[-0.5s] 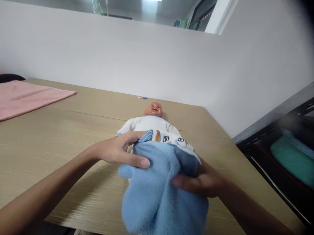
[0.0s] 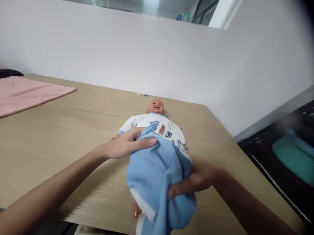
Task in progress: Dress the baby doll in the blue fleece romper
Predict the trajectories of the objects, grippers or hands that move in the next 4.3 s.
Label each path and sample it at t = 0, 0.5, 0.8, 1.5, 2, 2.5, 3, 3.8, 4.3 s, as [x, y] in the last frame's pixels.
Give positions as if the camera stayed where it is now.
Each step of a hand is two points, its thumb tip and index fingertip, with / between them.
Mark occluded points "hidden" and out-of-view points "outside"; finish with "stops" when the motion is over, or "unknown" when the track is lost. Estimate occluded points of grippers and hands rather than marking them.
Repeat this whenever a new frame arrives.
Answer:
blue fleece romper: [160, 176] [167, 176] [167, 181] [154, 203] [155, 171] [147, 189] [149, 186] [151, 163] [153, 173]
left hand: [157, 144]/[153, 145] [149, 149]/[146, 152] [151, 181]/[149, 178] [143, 190]/[140, 188] [144, 163]/[143, 162] [135, 184]/[137, 177] [134, 178]/[135, 167] [134, 165]/[139, 157] [131, 159]/[129, 160]
right hand: [174, 205]/[152, 169] [178, 199]/[153, 171] [175, 176]/[157, 161] [159, 194]/[153, 189] [159, 163]/[160, 166] [149, 180]/[147, 172] [152, 180]/[146, 166] [152, 170]/[150, 156] [174, 175]/[174, 167]

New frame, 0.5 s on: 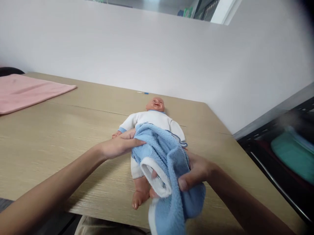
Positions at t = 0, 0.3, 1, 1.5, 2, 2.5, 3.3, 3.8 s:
blue fleece romper: [167, 170] [167, 174] [154, 196] [155, 167] [148, 183] [149, 180] [151, 159] [154, 167]
left hand: [150, 145]/[147, 147] [151, 173]/[149, 172] [144, 184]/[141, 182] [145, 158]/[144, 158] [136, 179]/[138, 172] [135, 173]/[135, 163] [135, 160]/[139, 153] [132, 155]/[129, 156]
right hand: [177, 190]/[153, 166] [174, 169]/[157, 156] [159, 188]/[154, 183] [159, 159]/[160, 162] [150, 175]/[148, 168] [152, 175]/[147, 162] [152, 165]/[151, 152] [174, 170]/[174, 163]

